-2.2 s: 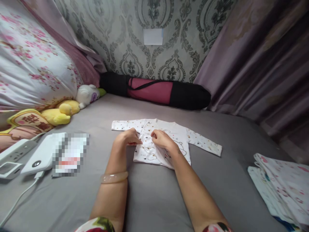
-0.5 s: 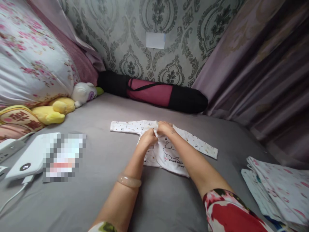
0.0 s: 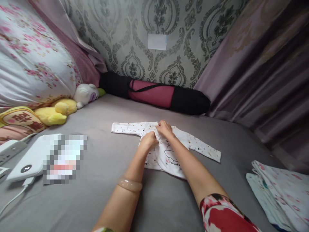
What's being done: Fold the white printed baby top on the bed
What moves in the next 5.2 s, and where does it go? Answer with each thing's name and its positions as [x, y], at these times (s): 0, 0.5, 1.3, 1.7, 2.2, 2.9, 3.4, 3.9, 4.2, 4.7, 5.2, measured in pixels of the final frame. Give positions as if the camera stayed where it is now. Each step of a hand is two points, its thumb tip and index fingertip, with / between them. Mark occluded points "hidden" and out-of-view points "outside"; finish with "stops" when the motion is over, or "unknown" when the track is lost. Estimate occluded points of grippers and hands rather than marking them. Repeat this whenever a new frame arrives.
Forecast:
left hand: [155, 143]/[156, 140] [156, 143]/[157, 140] [159, 146]/[156, 142] [158, 144]/[156, 141] [164, 140]/[164, 137] [160, 146]/[166, 139] [165, 135]/[167, 130] [148, 167]/[147, 166] [141, 165]/[145, 167] [136, 166]/[142, 166] [139, 163]/[135, 167]
right hand: [157, 127]/[158, 127] [152, 129]/[151, 123] [169, 132]/[170, 127] [169, 133]/[167, 133] [169, 140]/[168, 133] [170, 149]/[170, 139] [177, 185]/[171, 177] [161, 165]/[161, 165] [162, 165]/[161, 167] [165, 165]/[162, 166] [160, 160]/[158, 153]

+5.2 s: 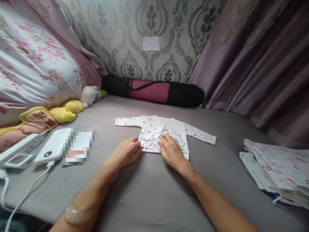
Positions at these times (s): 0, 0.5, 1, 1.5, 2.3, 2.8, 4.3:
left hand: [141, 147]/[138, 151] [146, 149]/[151, 144] [148, 150]/[150, 151] [143, 145]/[145, 142] [164, 129]/[166, 129] [186, 132]/[188, 128] [167, 122]/[166, 117]
right hand: [160, 143]/[157, 139] [157, 143]/[156, 138] [154, 136]/[156, 129] [170, 125]/[169, 121] unknown

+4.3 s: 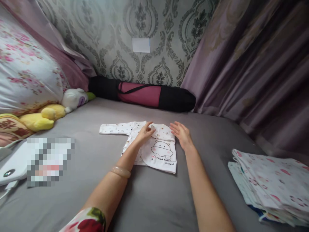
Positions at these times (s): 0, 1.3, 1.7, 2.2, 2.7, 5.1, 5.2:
left hand: [155, 129]/[154, 124] [148, 132]/[151, 131] [142, 135]/[144, 132] [137, 134]/[140, 131] [136, 134]/[140, 132] [117, 130]/[119, 128] [117, 130]/[119, 128]
right hand: [177, 124]/[174, 123] [167, 136]/[171, 130] [163, 133]/[168, 128] [159, 132]/[164, 127] [144, 134]/[148, 127] [166, 129]/[174, 127] [166, 129]/[174, 127]

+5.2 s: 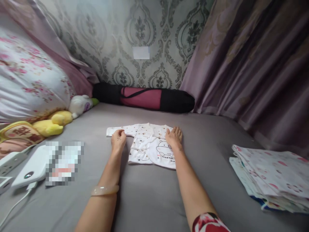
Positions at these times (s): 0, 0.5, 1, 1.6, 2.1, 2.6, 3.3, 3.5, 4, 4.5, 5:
left hand: [124, 132]/[125, 131] [111, 130]/[106, 130] [115, 125]/[112, 126] [132, 110]/[130, 112] [133, 116]/[136, 116] [142, 134]/[144, 126] [147, 131]/[147, 126] [148, 131]/[146, 126] [146, 133]/[146, 129] [141, 131]/[142, 126] [134, 130]/[138, 127]
right hand: [169, 130]/[177, 127] [164, 129]/[169, 125] [139, 138]/[138, 131] [143, 129]/[139, 127] [158, 122]/[153, 123] [164, 129]/[165, 124] [149, 133]/[148, 128] [150, 134]/[150, 128] [156, 131]/[161, 126] [161, 130]/[166, 126] [159, 131]/[163, 125]

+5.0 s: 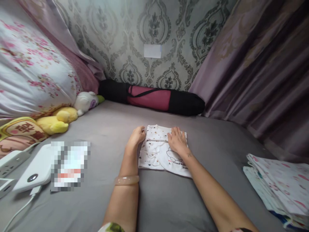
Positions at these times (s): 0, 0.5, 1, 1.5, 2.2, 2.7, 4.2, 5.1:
left hand: [143, 132]/[146, 129] [145, 133]/[147, 131] [148, 138]/[150, 137] [148, 139]/[150, 133] [145, 133]/[146, 131] [150, 131]/[152, 130] unknown
right hand: [168, 134]/[172, 128] [156, 132]/[155, 132] [149, 125]/[149, 126] [150, 123]/[149, 125] [146, 133]/[148, 126] [156, 136]/[157, 129] [192, 153]/[191, 144] [191, 175]/[182, 164]

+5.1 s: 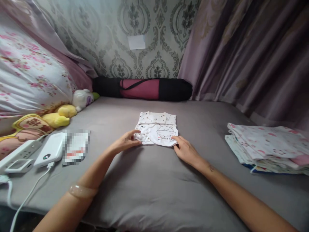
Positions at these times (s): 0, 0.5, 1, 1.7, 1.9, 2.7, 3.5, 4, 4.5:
left hand: [141, 142]/[141, 133] [134, 140]/[144, 136] [132, 142]/[143, 140] [138, 127]/[137, 130] [138, 124]/[140, 125] [140, 122]/[139, 124] [154, 130]/[156, 123] [156, 129]/[155, 124] [151, 127]/[151, 122]
right hand: [178, 145]/[171, 138] [178, 142]/[166, 138] [183, 145]/[169, 142] [176, 129]/[175, 129] [175, 124]/[174, 124] [177, 124]/[179, 125] [157, 131]/[156, 122] [158, 130]/[157, 123] [153, 131]/[152, 123]

